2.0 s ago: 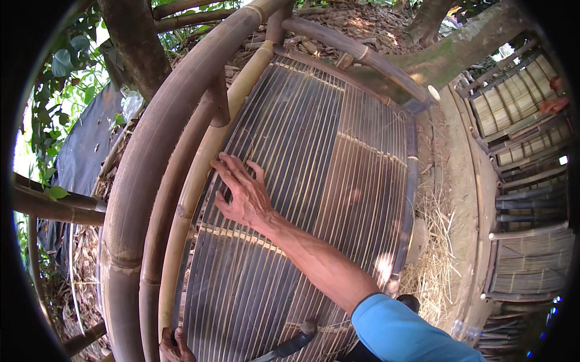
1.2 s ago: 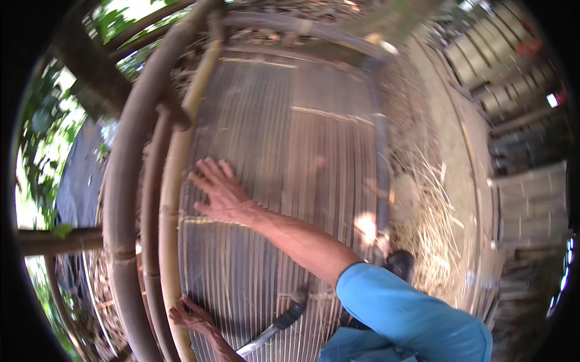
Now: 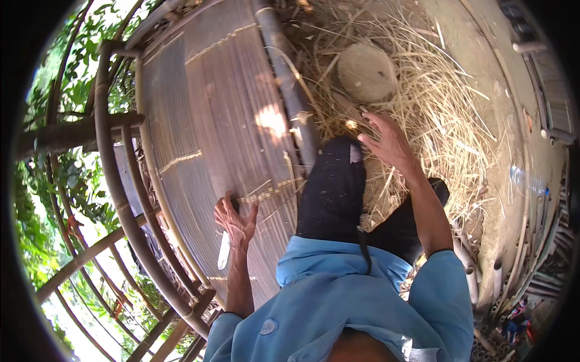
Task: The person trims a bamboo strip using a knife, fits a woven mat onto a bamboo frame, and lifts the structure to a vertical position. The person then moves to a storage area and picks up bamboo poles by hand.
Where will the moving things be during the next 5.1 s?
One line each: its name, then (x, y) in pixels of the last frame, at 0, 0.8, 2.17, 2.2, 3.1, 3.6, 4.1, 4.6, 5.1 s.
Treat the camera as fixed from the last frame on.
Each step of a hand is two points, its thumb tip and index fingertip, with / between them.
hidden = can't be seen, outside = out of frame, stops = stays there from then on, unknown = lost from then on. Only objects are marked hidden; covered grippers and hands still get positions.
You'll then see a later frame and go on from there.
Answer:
black-handled knife: (226, 241) (226, 241) (230, 236) (228, 237) (251, 204) (354, 154) (450, 119) (482, 102) (449, 108)
left hand: (257, 206)/(232, 193) (498, 153)/(498, 117) (252, 227)/(230, 217) (251, 226)/(230, 217) (277, 196)/(261, 176) (391, 172)/(400, 152) (314, 180)/(305, 164) (278, 255)/(265, 245) (215, 260)/(206, 259)
right hand: (363, 136)/(367, 114) (482, 146)/(474, 134) (368, 80)/(381, 55) (354, 77)/(367, 58) (318, 64)/(322, 73) (403, 180)/(404, 154) (467, 150)/(474, 146) (492, 135)/(502, 127) (408, 114)/(409, 107)

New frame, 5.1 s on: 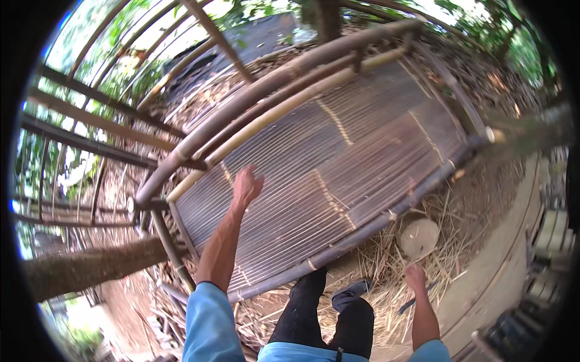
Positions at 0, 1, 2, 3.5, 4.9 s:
bamboo bench with woven slat mat: (317, 167) (293, 177) (292, 175) (355, 202) (327, 234)
left hand: (261, 179)/(254, 168) (215, 145)/(203, 128) (208, 145)/(192, 129) (243, 260)/(245, 259) (260, 281)/(275, 274)
right hand: (403, 270)/(407, 268) (283, 96)/(274, 83) (285, 87)/(275, 79) (437, 173)/(442, 168) (446, 107)/(447, 108)

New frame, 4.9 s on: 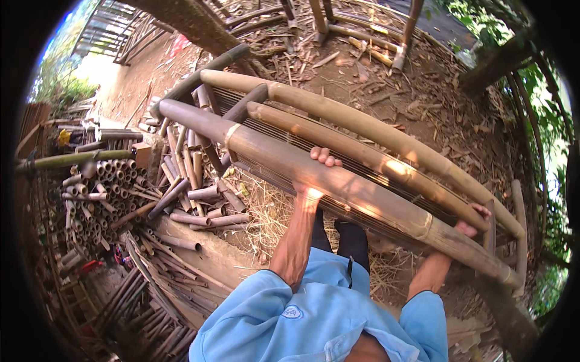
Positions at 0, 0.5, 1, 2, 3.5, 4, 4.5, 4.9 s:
bamboo bench with woven slat mat: (349, 176) (353, 178) (392, 227) (411, 303) (544, 193) hidden hidden hidden
left hand: (296, 151)/(313, 158) (284, 164)/(290, 168) (238, 154)/(248, 152) (331, 63)/(382, 71) (539, 125)/(547, 146) unknown
right hand: (487, 218)/(487, 219) (482, 224)/(480, 231) (483, 274)/(481, 278) outside unknown

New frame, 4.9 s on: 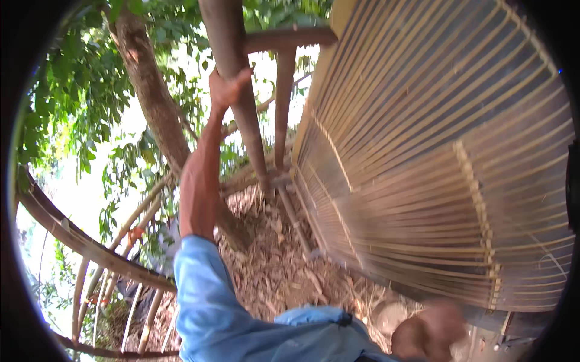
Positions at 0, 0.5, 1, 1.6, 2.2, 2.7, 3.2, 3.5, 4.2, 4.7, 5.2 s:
bamboo bench with woven slat mat: (408, 172) (382, 218) (373, 194) (351, 155) (331, 172) (325, 189) (313, 152) (303, 143) (281, 131) stops
left hand: (247, 76)/(233, 70) (241, 70)/(227, 71) (286, 140)/(267, 118) (375, 233)/(349, 181) (378, 218)/(345, 162) (371, 155)/(338, 127) (361, 174)/(336, 146) (341, 192)/(332, 182) (271, 311)/(271, 312) outside unknown
right hand: (395, 292)/(418, 275) (488, 308)/(497, 290) (453, 239)/(471, 228) (390, 223)/(421, 203) (386, 175)/(405, 164) (367, 137)/(380, 126) (365, 134)/(379, 119) (365, 151)/(374, 139) (365, 308)/(365, 308) (334, 307)/(334, 306) (229, 341)/(231, 338)

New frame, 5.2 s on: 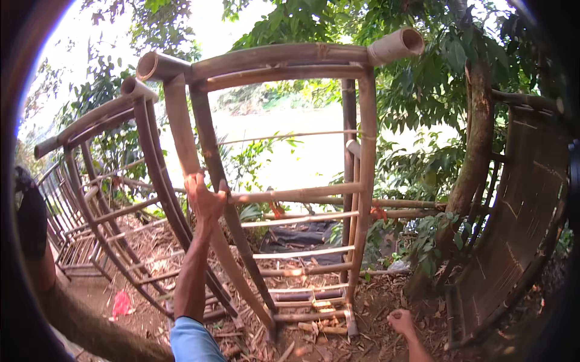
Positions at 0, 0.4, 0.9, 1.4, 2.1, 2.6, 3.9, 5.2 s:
bare bamboo bench frame with crossbars: (290, 199) (285, 184) (297, 187) (292, 203) (278, 231) (272, 241) (307, 300) outside
left hand: (222, 183)/(207, 169) (234, 67)/(218, 47) (195, 138)/(180, 136) (191, 134)/(174, 132) (152, 173)/(134, 164) (115, 235)/(112, 215) unknown
right hand: (389, 318)/(391, 318) (378, 285)/(382, 283) (368, 143)/(386, 132) (366, 144)/(373, 136) (393, 151)/(414, 140) (407, 155)/(436, 144) (459, 146)/(457, 147) unknown

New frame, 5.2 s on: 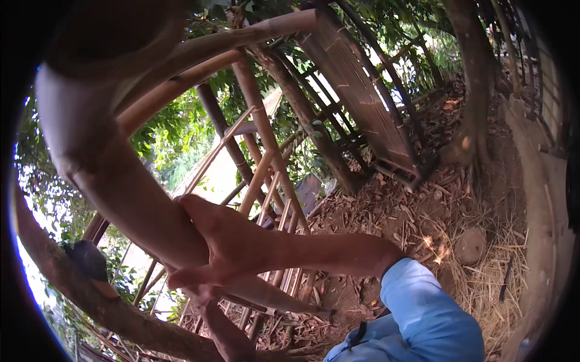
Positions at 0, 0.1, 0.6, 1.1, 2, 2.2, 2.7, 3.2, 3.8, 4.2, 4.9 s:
bare bamboo bench frame with crossbars: (245, 208) (248, 203) (254, 198) (247, 224) (312, 183) (323, 178) (345, 197) (376, 184) (387, 201) (388, 225) (391, 216)
left hand: (197, 258)/(155, 257) (225, 250)/(174, 241) (255, 210)/(176, 184) (279, 230)/(254, 211) (380, 221)/(378, 192) (406, 215)/(403, 188) (339, 198)/(330, 201) (357, 209)/(355, 216) (353, 217)/(353, 221) (358, 240)/(356, 244) (350, 258)/(345, 261)
right hand: (180, 284)/(179, 213) (173, 270)/(182, 191) (282, 133)/(288, 104) (353, 67)/(344, 61) (473, 68)/(493, 51) (439, 99)/(436, 81) (510, 108)/(502, 96) (521, 125)/(518, 111) (525, 148)/(518, 150) (513, 144)/(508, 149) (481, 149)/(480, 154)

